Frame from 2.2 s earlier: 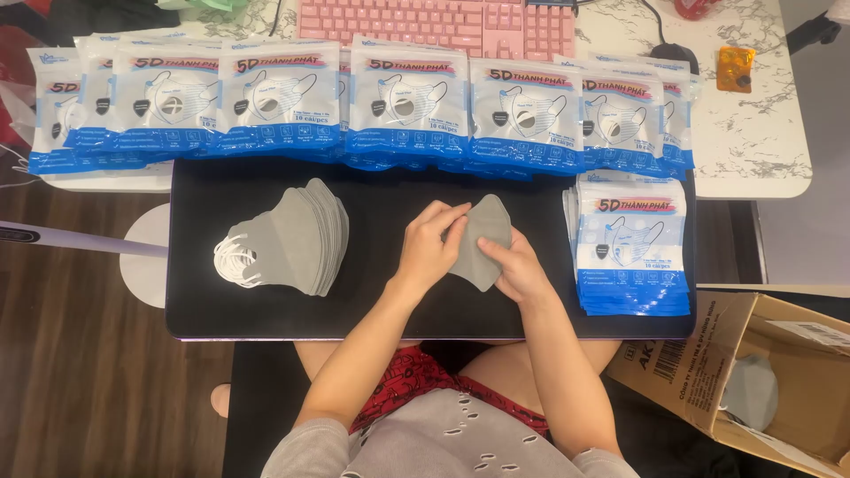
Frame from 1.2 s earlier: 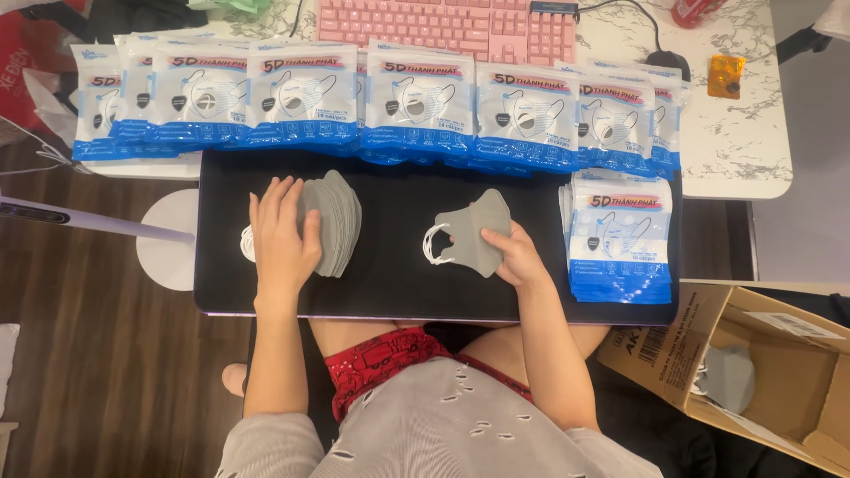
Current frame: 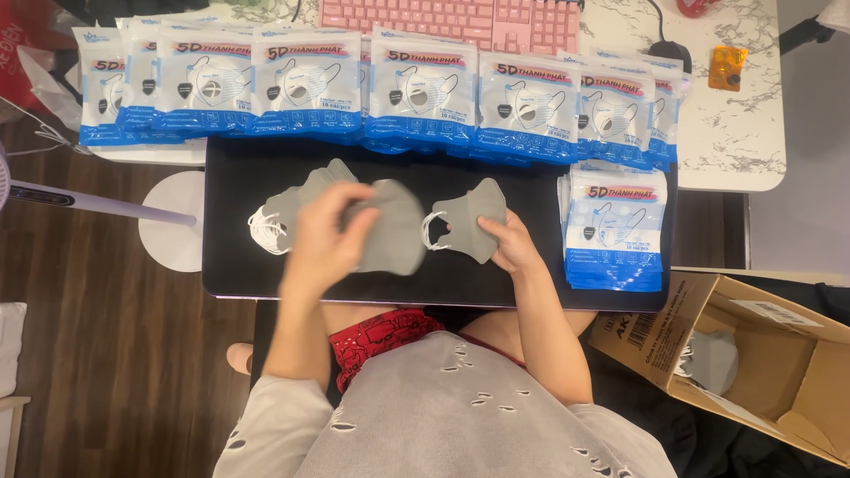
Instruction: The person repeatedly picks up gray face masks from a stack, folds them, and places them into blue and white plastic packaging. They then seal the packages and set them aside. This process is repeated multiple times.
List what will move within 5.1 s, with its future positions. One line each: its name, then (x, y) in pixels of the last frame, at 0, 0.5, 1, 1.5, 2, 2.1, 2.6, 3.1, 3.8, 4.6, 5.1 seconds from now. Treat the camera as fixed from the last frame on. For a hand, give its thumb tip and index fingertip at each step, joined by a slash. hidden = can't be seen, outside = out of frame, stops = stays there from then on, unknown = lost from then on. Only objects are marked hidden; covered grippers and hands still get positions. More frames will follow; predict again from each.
gray face mask: (379, 228) (476, 225) hidden hidden hidden hidden hidden hidden hidden hidden hidden
gray face mask: hidden (305, 214) (305, 214) (305, 214) (305, 214) (305, 214) (309, 210) (383, 212) (482, 219) hidden hidden
left hand: (375, 209)/(374, 196) (471, 205)/(473, 191) (482, 203)/(479, 185) (516, 208)/(501, 183) (349, 185)/(347, 166) (312, 186)/(312, 163) (306, 181)/(295, 170) (375, 194)/(377, 177) (479, 195)/(478, 184) (482, 201)/(494, 174) (507, 206)/(504, 181)
right hand: (474, 216)/(467, 198) (490, 211)/(476, 206) (476, 225)/(475, 217) (486, 214)/(473, 209) (481, 218)/(475, 202) (480, 217)/(474, 203) (479, 219)/(472, 205) (479, 216)/(474, 203) (519, 198)/(476, 196) (473, 220)/(473, 207) (475, 220)/(473, 212)

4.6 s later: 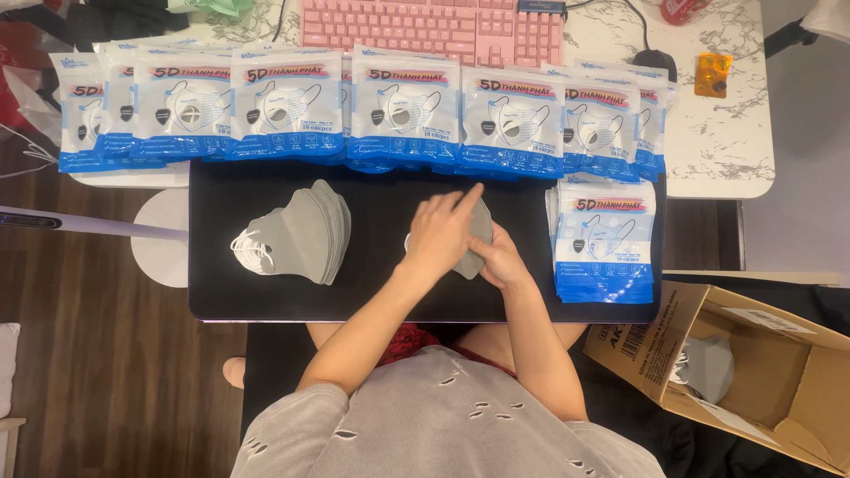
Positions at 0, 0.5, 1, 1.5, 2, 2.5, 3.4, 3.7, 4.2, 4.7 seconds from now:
gray face mask: (288, 236) (288, 236) (288, 236) (288, 236) (297, 233) (312, 234) (468, 233) hidden hidden hidden
left hand: (469, 215)/(480, 188) (494, 221)/(490, 194) (461, 214)/(450, 179) (306, 213)/(291, 184) (287, 205)/(284, 192) (293, 207)/(292, 201) (473, 204)/(466, 199) stops
right hand: (460, 234)/(461, 221) (463, 234)/(461, 225) (465, 234)/(462, 222) (465, 235)/(462, 219) (467, 231)/(464, 215) (467, 231)/(463, 214) (475, 228)/(466, 216) (490, 213)/(466, 208) (465, 232)/(466, 219) (470, 229)/(467, 218)

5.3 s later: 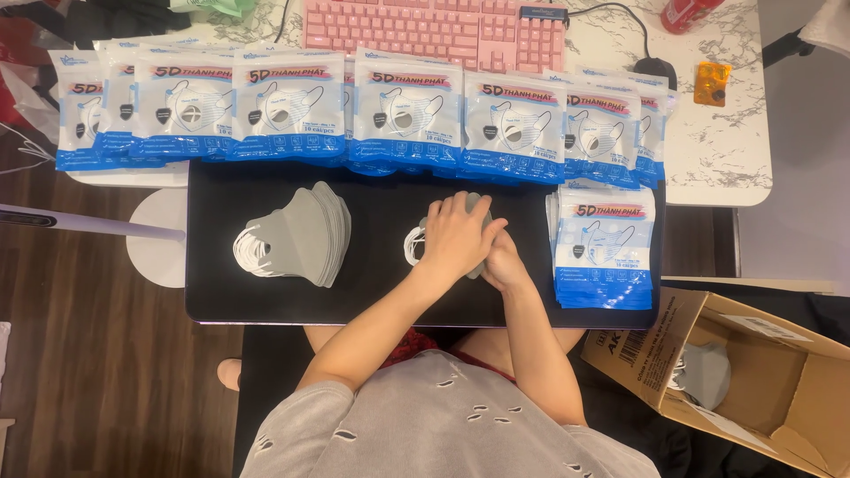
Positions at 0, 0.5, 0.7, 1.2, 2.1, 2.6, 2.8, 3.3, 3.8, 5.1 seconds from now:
gray face mask: (288, 238) (288, 238) (288, 238) (297, 233) (456, 248) (468, 239) hidden hidden hidden hidden
left hand: (503, 221)/(489, 202) (432, 215)/(426, 186) (320, 205)/(332, 187) (305, 215)/(283, 194) (458, 226)/(460, 211) (464, 213)/(463, 204) (463, 213)/(462, 204) (481, 216)/(483, 183) (508, 225)/(485, 203) (308, 219)/(294, 194)
right hand: (464, 238)/(460, 226) (469, 238)/(465, 222) (468, 239)/(465, 221) (468, 238)/(465, 220) (468, 239)/(467, 223) (479, 227)/(468, 218) (475, 231)/(466, 216) (464, 238)/(464, 223) stops

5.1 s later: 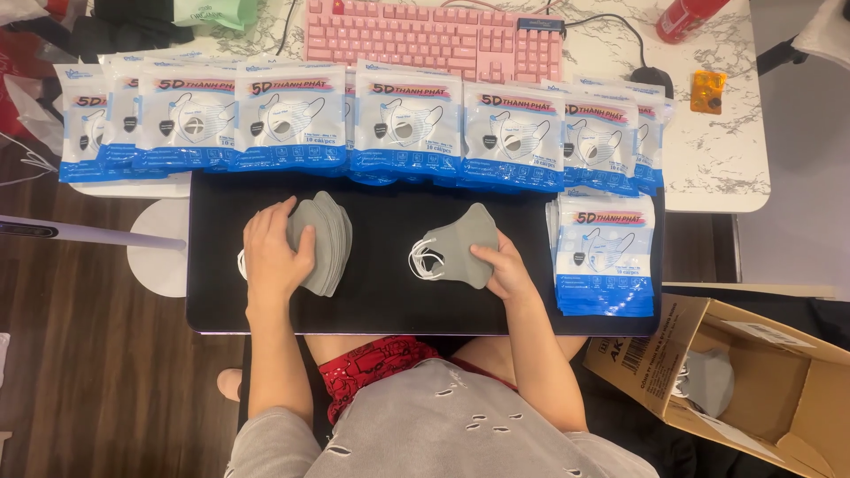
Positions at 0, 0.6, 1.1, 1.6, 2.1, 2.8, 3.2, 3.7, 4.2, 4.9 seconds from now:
gray face mask: (300, 246) (300, 241) (340, 237) (466, 247) hidden hidden hidden hidden hidden hidden
left hand: (309, 227)/(295, 202) (296, 220)/(284, 207) (323, 226)/(321, 216) (458, 227)/(460, 214) (464, 223)/(462, 212) (504, 231)/(496, 197) (510, 232)/(489, 210) (480, 224)/(484, 190) (310, 209)/(314, 196) (299, 207)/(287, 205)

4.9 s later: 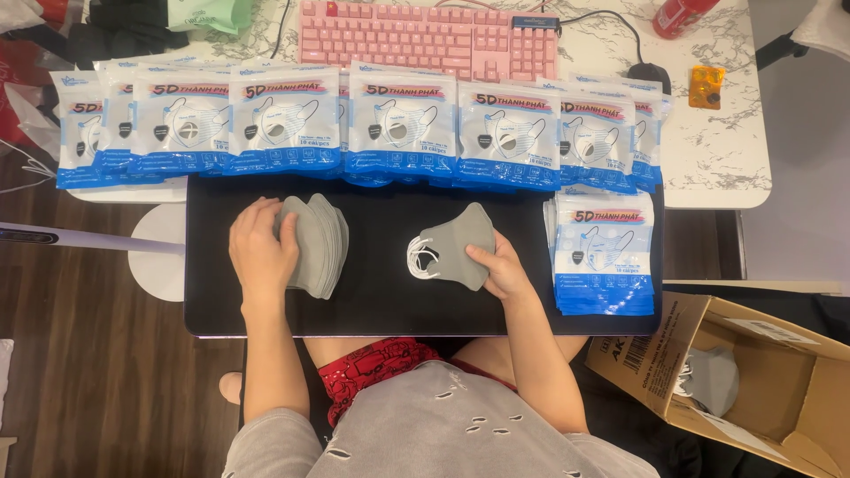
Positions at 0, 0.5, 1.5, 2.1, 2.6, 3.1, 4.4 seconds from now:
gray face mask: (300, 246) (356, 238) (469, 246) hidden hidden hidden hidden
left hand: (295, 211)/(283, 209) (341, 221)/(347, 202) (461, 224)/(458, 214) (460, 226)/(452, 220) (501, 231)/(486, 209) (495, 226)/(480, 218) (309, 230)/(290, 208)
right hand: (465, 246)/(465, 225) (465, 246)/(464, 225) (496, 220)/(470, 218) (469, 243)/(467, 225) stops

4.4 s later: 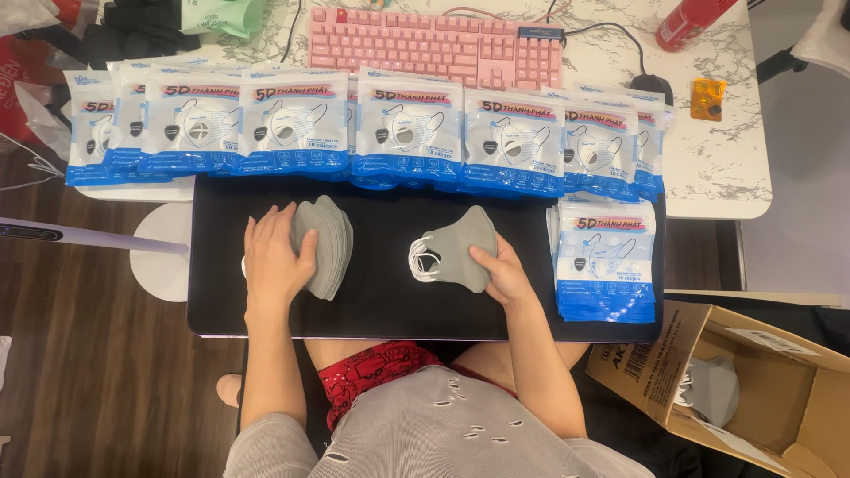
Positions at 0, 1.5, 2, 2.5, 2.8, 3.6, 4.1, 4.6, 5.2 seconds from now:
bunch of gray face masks: (461, 250) (471, 250) (471, 249) (470, 249) (468, 249) (464, 251) (458, 246) (460, 244) (497, 268)
gray face mask: (303, 248) (462, 251) (470, 248) hidden hidden hidden hidden hidden hidden
blue and white plastic mask package: (606, 262) (606, 262) (606, 262) (606, 262) (606, 262) (606, 262) (606, 262) (598, 253) (434, 258)
left hand: (315, 231)/(296, 208) (453, 232)/(457, 222) (460, 228)/(460, 218) (462, 227)/(463, 218) (457, 230)/(457, 215) (508, 235)/(486, 218) (583, 263)/(575, 231) (578, 243)/(584, 237) (465, 250)/(460, 232)
right hand: (470, 246)/(469, 228) (470, 246)/(470, 231) (489, 233)/(471, 219) (472, 244)/(470, 224) (471, 244)/(469, 225) (472, 246)/(464, 231) (483, 235)/(473, 222) (489, 240)/(483, 228) (477, 263)/(480, 244)

